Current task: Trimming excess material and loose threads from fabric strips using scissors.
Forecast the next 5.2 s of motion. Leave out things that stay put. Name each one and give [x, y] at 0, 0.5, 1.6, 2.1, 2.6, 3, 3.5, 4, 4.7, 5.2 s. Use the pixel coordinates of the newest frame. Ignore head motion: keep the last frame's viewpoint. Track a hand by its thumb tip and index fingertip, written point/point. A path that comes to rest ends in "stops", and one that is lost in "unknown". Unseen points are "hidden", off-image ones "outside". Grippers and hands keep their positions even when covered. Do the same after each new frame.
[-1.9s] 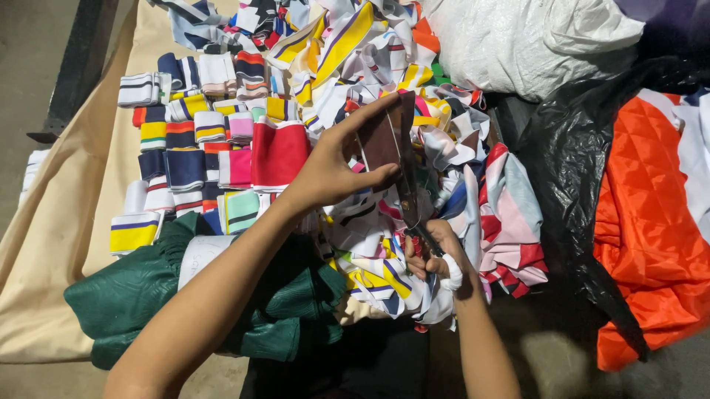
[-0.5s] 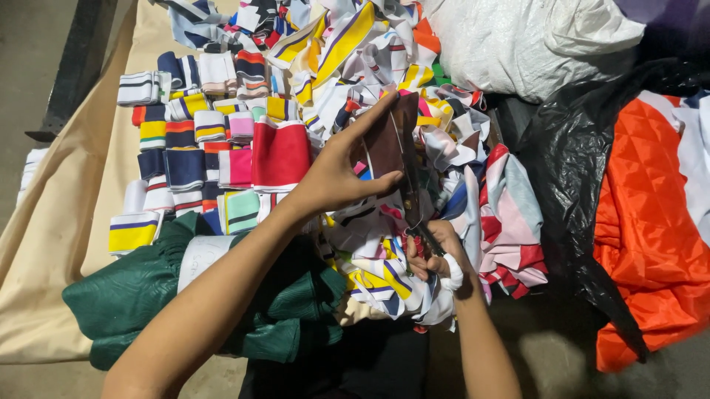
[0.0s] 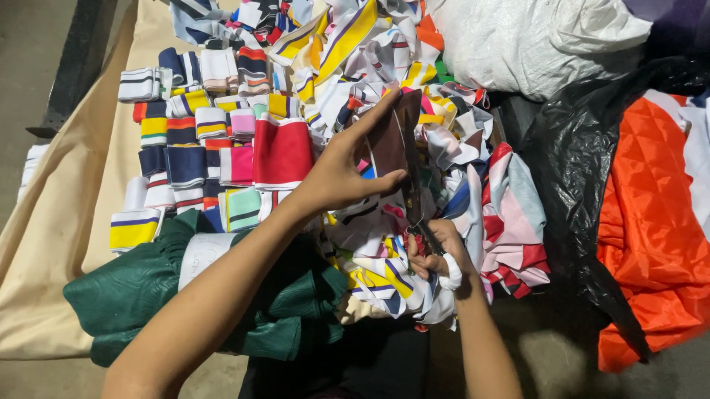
left hand: [403, 176]/[396, 86] [402, 178]/[396, 85] [395, 155]/[390, 90] [399, 167]/[399, 96] [398, 169]/[396, 90] [399, 171]/[397, 88] [401, 172]/[396, 85] [403, 176]/[397, 87] stops

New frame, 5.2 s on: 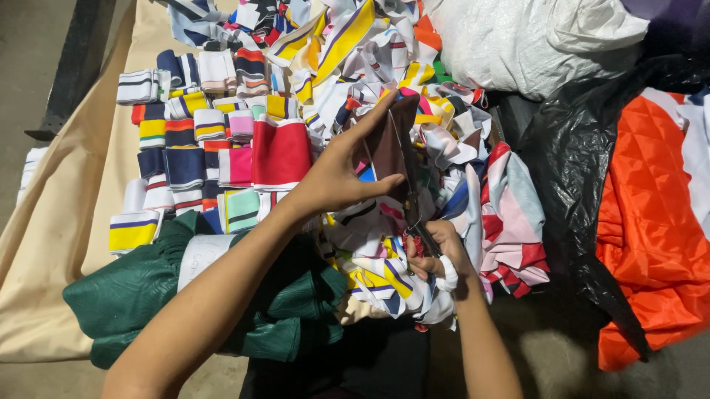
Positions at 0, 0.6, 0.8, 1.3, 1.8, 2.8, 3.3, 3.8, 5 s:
brown fabric strip with white stripes: [388, 144] [382, 134] [385, 136] [384, 140] [383, 141] [386, 143] [383, 142] [378, 131] [381, 139]
left hand: [398, 179]/[392, 86] [400, 153]/[397, 98] [400, 160]/[398, 97] [396, 169]/[394, 95] [394, 168]/[391, 90] [399, 177]/[394, 90] [397, 175]/[392, 83] [394, 146]/[383, 78] [396, 166]/[392, 87]

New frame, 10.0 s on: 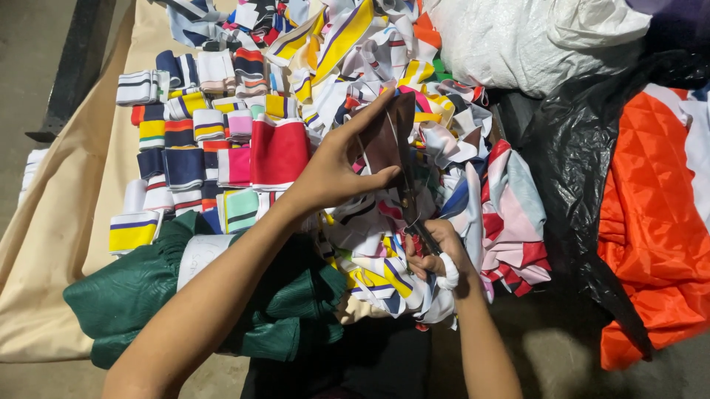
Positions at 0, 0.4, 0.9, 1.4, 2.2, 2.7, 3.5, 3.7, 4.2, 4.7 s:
left hand: [398, 175]/[392, 89] [398, 164]/[391, 80] [396, 156]/[393, 93] [395, 166]/[392, 92] [394, 168]/[392, 91] [395, 171]/[392, 83] [396, 162]/[392, 84] [393, 147]/[390, 84] [395, 164]/[392, 93] [394, 167]/[390, 90]

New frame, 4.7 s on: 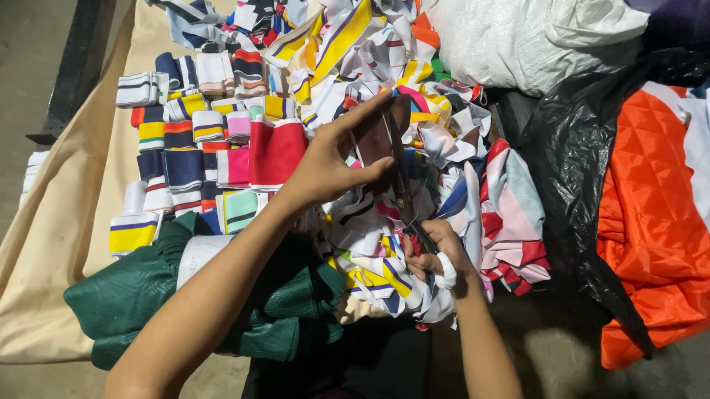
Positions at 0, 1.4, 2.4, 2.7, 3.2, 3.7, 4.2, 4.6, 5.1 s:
left hand: [392, 166]/[388, 90] [390, 150]/[387, 90] [385, 153]/[373, 77] [394, 170]/[391, 92] [394, 175]/[391, 88] [395, 176]/[389, 88] [395, 176]/[389, 86] [393, 177]/[387, 86] [390, 155]/[386, 86]
right hand: [413, 262]/[408, 256] [415, 264]/[408, 254] [430, 269]/[409, 258] [432, 270]/[409, 257] [427, 270]/[406, 256] [422, 270]/[407, 255] [423, 269]/[407, 256] [418, 266]/[408, 257] [416, 267]/[409, 256]

